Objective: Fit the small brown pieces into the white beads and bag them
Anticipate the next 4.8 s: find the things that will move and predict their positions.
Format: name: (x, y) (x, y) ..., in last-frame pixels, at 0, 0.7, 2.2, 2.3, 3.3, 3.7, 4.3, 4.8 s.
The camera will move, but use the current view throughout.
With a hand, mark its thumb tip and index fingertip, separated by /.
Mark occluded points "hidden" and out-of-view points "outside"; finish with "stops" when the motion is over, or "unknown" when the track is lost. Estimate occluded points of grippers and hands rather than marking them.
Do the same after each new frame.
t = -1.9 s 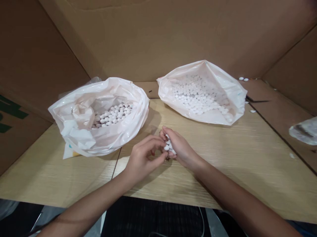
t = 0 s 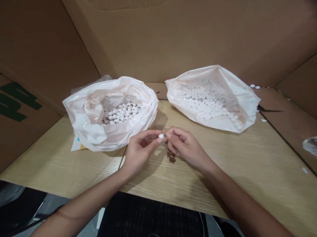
handful of white beads: hidden hidden hidden (177, 149) (176, 145) (153, 118) (113, 109) (117, 109)
left hand: (163, 139)/(163, 133) (164, 141)/(165, 137) (164, 141)/(165, 138) (164, 140)/(164, 136) (160, 142)/(163, 134) (123, 117)/(129, 110) (104, 109)/(108, 100) (108, 113)/(114, 106)
right hand: (165, 134)/(167, 143) (164, 136)/(166, 145) (162, 137)/(167, 146) (164, 132)/(167, 144) (164, 131)/(163, 139) (142, 107)/(139, 117) (106, 100)/(102, 106) (110, 102)/(109, 107)

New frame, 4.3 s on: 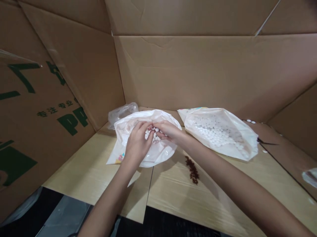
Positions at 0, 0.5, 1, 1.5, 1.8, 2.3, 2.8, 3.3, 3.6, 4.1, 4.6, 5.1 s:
white bead: hidden hidden hidden hidden hidden (203, 153) (201, 156) (199, 159) (202, 164) (202, 160) (201, 157) (199, 153)
white bead: hidden hidden hidden (211, 144) (214, 153) (214, 154) (212, 156) (207, 155) (210, 154) hidden hidden hidden
white bead: hidden hidden hidden (212, 149) (213, 158) (213, 159) (215, 164) (211, 157) (213, 158) hidden hidden hidden
left hand: (152, 132)/(155, 125) (150, 134)/(154, 129) (153, 135)/(157, 131) (150, 132)/(152, 134) (144, 133)/(146, 134) (167, 131)/(167, 128) (191, 156)/(190, 160) (188, 154)/(190, 152) (189, 154)/(191, 158) (191, 156)/(192, 158) (200, 157)/(199, 157) (198, 157)/(193, 153)
right hand: (151, 125)/(150, 129) (149, 125)/(151, 129) (151, 120)/(151, 131) (203, 134)/(204, 136) (206, 143)/(205, 142) (208, 144)/(205, 141) (208, 143)/(215, 154) (206, 149)/(207, 146) (206, 149)/(207, 147) (211, 164)/(210, 158) (202, 152)/(205, 156) (198, 150)/(201, 156)

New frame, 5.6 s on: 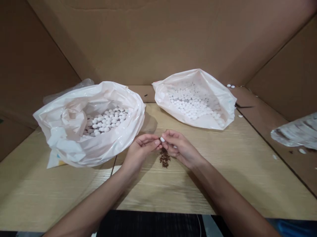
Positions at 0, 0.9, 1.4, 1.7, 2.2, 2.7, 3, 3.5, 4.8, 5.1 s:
white bead: (162, 139) (161, 141) (167, 134) hidden hidden hidden hidden hidden hidden hidden
white bead: hidden hidden hidden hidden (176, 135) (170, 134) (165, 135) (163, 138) (160, 140) (162, 138)
white bead: hidden hidden hidden hidden (181, 140) (178, 143) (177, 145) hidden hidden hidden
right hand: (161, 135)/(165, 140) (159, 136)/(165, 142) (165, 129)/(171, 136) unknown

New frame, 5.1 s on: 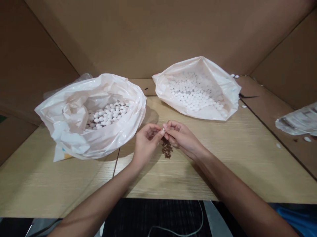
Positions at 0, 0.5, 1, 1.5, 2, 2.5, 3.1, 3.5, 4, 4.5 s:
white bead: (164, 129) (169, 126) (173, 123) stops
white bead: hidden hidden (187, 127) (172, 127) (168, 128) (167, 130) (166, 131) (165, 133) (166, 130) (177, 123)
left hand: (166, 131)/(162, 130) (159, 132)/(165, 130) (159, 132)/(164, 134) (163, 136)/(161, 137) (166, 136)/(163, 133) (166, 136)/(166, 133) (167, 135)/(165, 133) (167, 136)/(164, 135) (166, 133)/(162, 132) (155, 134)/(163, 131)
right hand: (162, 124)/(168, 134) (175, 123)/(176, 125) (181, 123)/(179, 118) (170, 132)/(166, 126) (164, 123)/(168, 131) (163, 125)/(169, 132) (163, 127)/(169, 134) (162, 128)/(168, 135) (164, 125)/(170, 131) (180, 117)/(177, 123)

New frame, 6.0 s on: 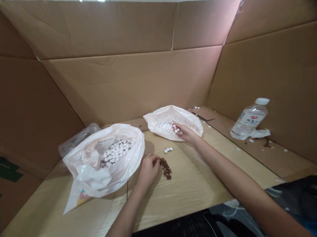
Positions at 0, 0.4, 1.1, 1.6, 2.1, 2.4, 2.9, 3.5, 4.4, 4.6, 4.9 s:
small bunch of white beads: (176, 130) (173, 121) hidden hidden hidden hidden hidden hidden hidden hidden hidden
white bead: hidden hidden hidden hidden (177, 133) (168, 141) (165, 148) (164, 153) (164, 156) stops
left hand: (158, 160)/(162, 160) (158, 160)/(162, 161) (158, 160)/(162, 161) (158, 161)/(163, 161) (160, 161)/(165, 161) (160, 161)/(163, 164) (160, 161)/(163, 164) (164, 161)/(162, 158) stops
right hand: (172, 122)/(173, 126) (171, 121)/(170, 123) (170, 132)/(171, 131) (175, 135)/(173, 135) (174, 135)/(172, 133) (169, 142)/(167, 141) (165, 149)/(164, 148) (163, 154)/(163, 154) (163, 155)/(165, 159) (163, 156)/(165, 160) (164, 158)/(165, 160)

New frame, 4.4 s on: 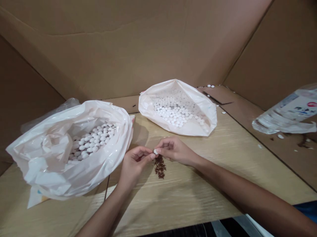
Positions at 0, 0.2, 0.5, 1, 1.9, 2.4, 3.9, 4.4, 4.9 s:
white bead: (156, 151) (155, 153) (155, 152) (164, 145) stops
white bead: hidden hidden hidden hidden hidden (160, 141) (157, 155) (164, 144) (169, 142)
left hand: (157, 155)/(153, 154) (157, 156)/(154, 155) (156, 154)/(154, 155) (150, 156)/(154, 155) (152, 157)/(153, 160) (159, 159)/(155, 157) (159, 158)/(155, 157) (157, 155)/(154, 155) (151, 156)/(156, 154)
right hand: (154, 151)/(157, 154) (154, 153)/(156, 156) (155, 154)/(156, 155) (170, 134)/(167, 133) (179, 124)/(177, 124) (159, 141)/(159, 141) (156, 156)/(156, 158) (162, 148)/(164, 147) (169, 147)/(168, 144)

